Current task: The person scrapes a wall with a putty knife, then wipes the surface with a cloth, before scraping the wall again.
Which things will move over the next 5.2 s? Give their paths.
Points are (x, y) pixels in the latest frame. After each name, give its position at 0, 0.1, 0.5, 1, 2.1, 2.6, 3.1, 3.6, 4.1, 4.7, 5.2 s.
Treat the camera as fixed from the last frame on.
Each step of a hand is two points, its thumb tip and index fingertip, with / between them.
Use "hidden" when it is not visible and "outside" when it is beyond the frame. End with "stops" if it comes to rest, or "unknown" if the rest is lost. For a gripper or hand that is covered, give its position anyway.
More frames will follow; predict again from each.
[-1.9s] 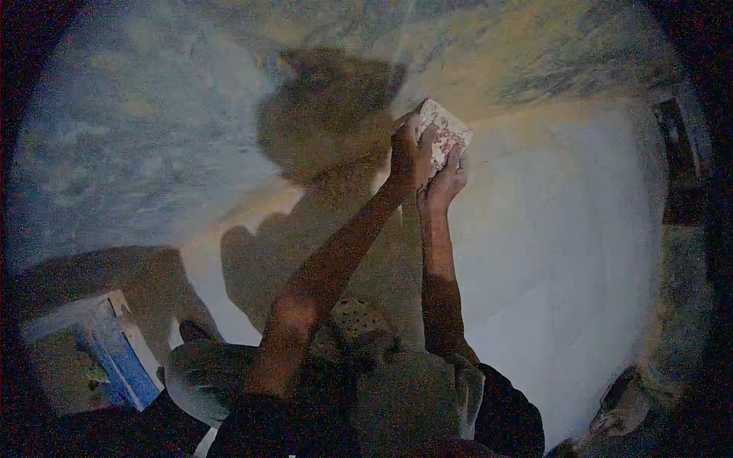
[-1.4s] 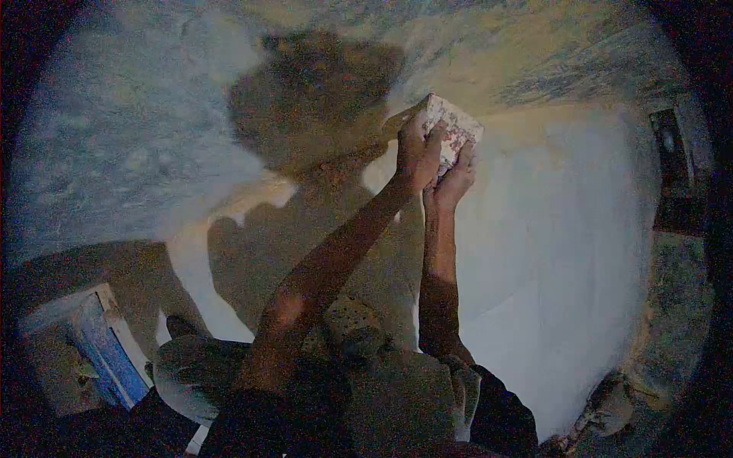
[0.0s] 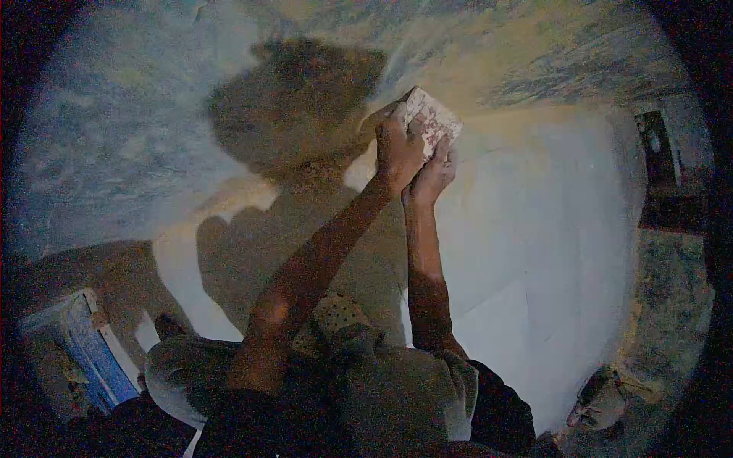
plaster-covered putty knife: (431, 120) (431, 121) (427, 123) (424, 136) (442, 122) (439, 122) (440, 120) (455, 109) (424, 135) (390, 113) (388, 112)
left hand: (423, 116)/(413, 103) (424, 122)/(414, 110) (418, 123)/(405, 106) (417, 128)/(409, 108) (435, 116)/(420, 107) (432, 122)/(416, 102) (439, 120)/(422, 102) (450, 108)/(437, 96) (386, 202)/(378, 180) (261, 296)/(269, 280) (269, 286)/(273, 269)
right hand: (446, 136)/(437, 133) (449, 141)/(436, 136) (448, 144)/(435, 138) (443, 153)/(431, 147) (457, 137)/(446, 136) (448, 144)/(436, 133) (449, 141)/(437, 132) (463, 134)/(448, 124) (453, 136)/(433, 122) (410, 116)/(400, 113) (406, 123)/(400, 113)

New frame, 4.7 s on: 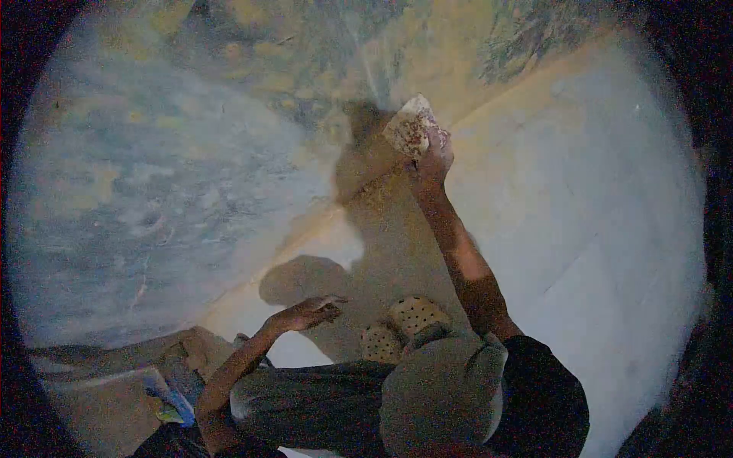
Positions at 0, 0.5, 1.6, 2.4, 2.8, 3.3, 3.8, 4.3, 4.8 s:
plaster-covered putty knife: (413, 129) (407, 129) (434, 130) (437, 142) (378, 177) (369, 168) (379, 159) (373, 165) (380, 153)
left hand: (338, 316)/(346, 303) (347, 310)/(350, 294) (317, 309)/(321, 302) (317, 310)/(318, 301) (316, 310)/(317, 301) (315, 311)/(316, 302) (325, 304)/(326, 293) (319, 309)/(319, 299) (315, 308)/(314, 304)
right hand: (430, 126)/(423, 127) (425, 132)/(419, 125) (435, 134)/(430, 129) (447, 136)/(451, 137) (378, 176)/(394, 162) (346, 179)/(358, 152) (362, 168)/(368, 145) (352, 179)/(367, 159) (354, 167)/(376, 148)

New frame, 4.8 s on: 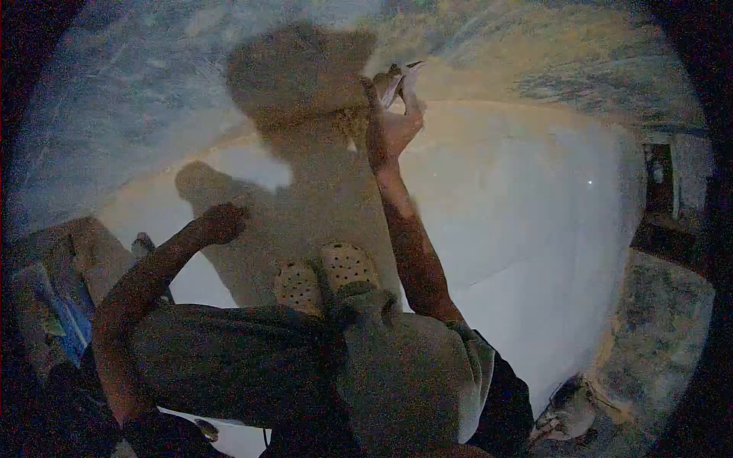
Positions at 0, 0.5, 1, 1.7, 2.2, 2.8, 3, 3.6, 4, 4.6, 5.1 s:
plaster-covered putty knife: (401, 88) (417, 83) (396, 77) (390, 80) (382, 80) (383, 89) (386, 88) (403, 87) (405, 86) (395, 88) (400, 84)
left hand: (240, 226)/(238, 220) (242, 226)/(245, 211) (233, 229)/(237, 219) (229, 226)/(238, 211) (228, 231)/(235, 220) (232, 233)/(232, 222) (234, 225)/(237, 218) (241, 220)/(247, 218) (230, 231)/(236, 220) (229, 230)/(237, 222) (224, 235)/(237, 226)
right hand: (367, 87)/(397, 81) (381, 81)/(405, 76) (367, 97)/(392, 81) (365, 80)/(395, 70) (349, 94)/(383, 77) (353, 98)/(375, 80) (360, 91)/(380, 80) (374, 97)/(386, 81) (383, 107)/(395, 91) (375, 104)/(394, 82) (369, 100)/(378, 89)

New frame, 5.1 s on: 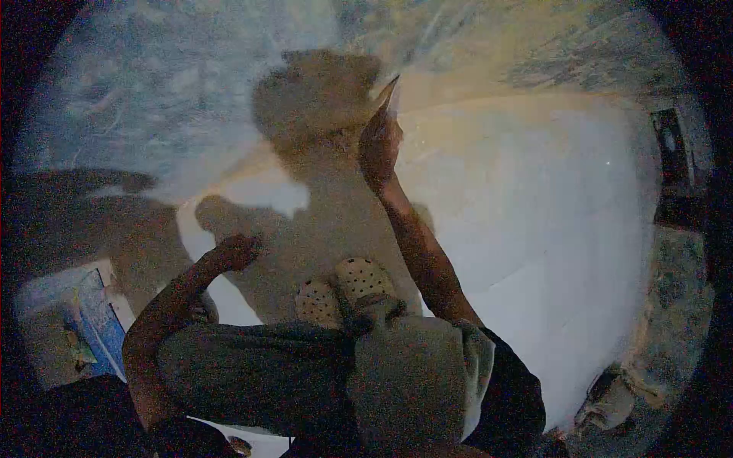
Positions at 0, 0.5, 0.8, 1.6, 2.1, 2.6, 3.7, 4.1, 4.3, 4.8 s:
plaster-covered putty knife: (391, 101) (403, 103) (384, 105) (394, 109) (394, 113) (382, 117) (370, 107) (404, 113) (421, 86) (420, 87)
left hand: (250, 260)/(261, 251) (249, 258)/(256, 250) (249, 256)/(258, 249) (263, 253)/(265, 245) (258, 250)/(266, 240) (247, 258)/(250, 252) (233, 246)/(236, 239) (249, 248)/(253, 230) (254, 244)/(255, 228) (243, 255)/(246, 248)
right hand: (365, 121)/(372, 109) (380, 109)/(393, 91) (364, 125)/(376, 102) (375, 130)/(376, 127) (374, 130)/(382, 115) (364, 125)/(367, 125) (357, 113)/(360, 108) (427, 122)/(423, 106) (447, 94)/(431, 80) (436, 95)/(426, 80)

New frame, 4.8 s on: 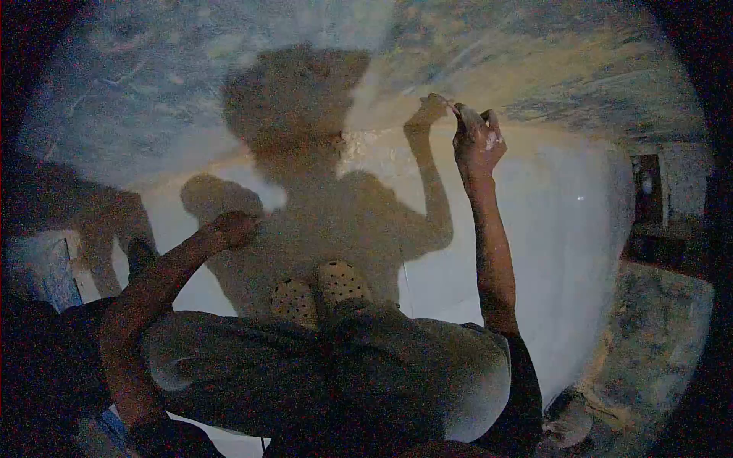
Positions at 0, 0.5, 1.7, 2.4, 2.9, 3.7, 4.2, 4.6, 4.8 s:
plaster-covered putty knife: (454, 109) (456, 111) (434, 114) (456, 117) (460, 117) (469, 128) (446, 133) stops
left hand: (249, 238)/(252, 231) (254, 223)/(259, 223) (251, 228)/(255, 211) (251, 238)/(248, 233) (252, 235)/(249, 227) (247, 248)/(249, 242) (243, 241)/(244, 233) stops
right hand: (464, 118)/(460, 105) (469, 117)/(464, 103) (439, 127)/(439, 112) (475, 126)/(469, 116) (471, 126)/(467, 112) (475, 137)/(471, 125) (449, 141)/(442, 126) (452, 144)/(447, 128) (447, 142)/(448, 131)

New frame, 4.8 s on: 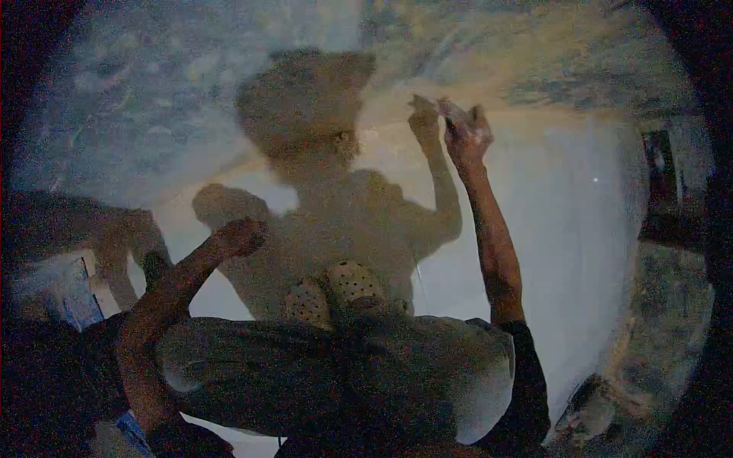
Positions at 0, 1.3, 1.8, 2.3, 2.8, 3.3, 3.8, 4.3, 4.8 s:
plaster-covered putty knife: (449, 112) (433, 107) (430, 109) (421, 114) (433, 110) (416, 117) (403, 121) stops
left hand: (258, 237)/(258, 230) (250, 243)/(255, 234) (253, 238)/(251, 232) (247, 242)/(251, 235) (249, 242)/(248, 235) (238, 248)/(243, 237) (241, 248)/(245, 238) (245, 243)/(245, 239) (248, 239)/(249, 224)
right hand: (451, 120)/(451, 109) (439, 113)/(438, 103) (434, 116)/(434, 107) (431, 122)/(432, 111) (437, 118)/(439, 109) (411, 124)/(415, 115) (415, 125)/(415, 123) (398, 124)/(402, 119) (415, 117)/(413, 121)

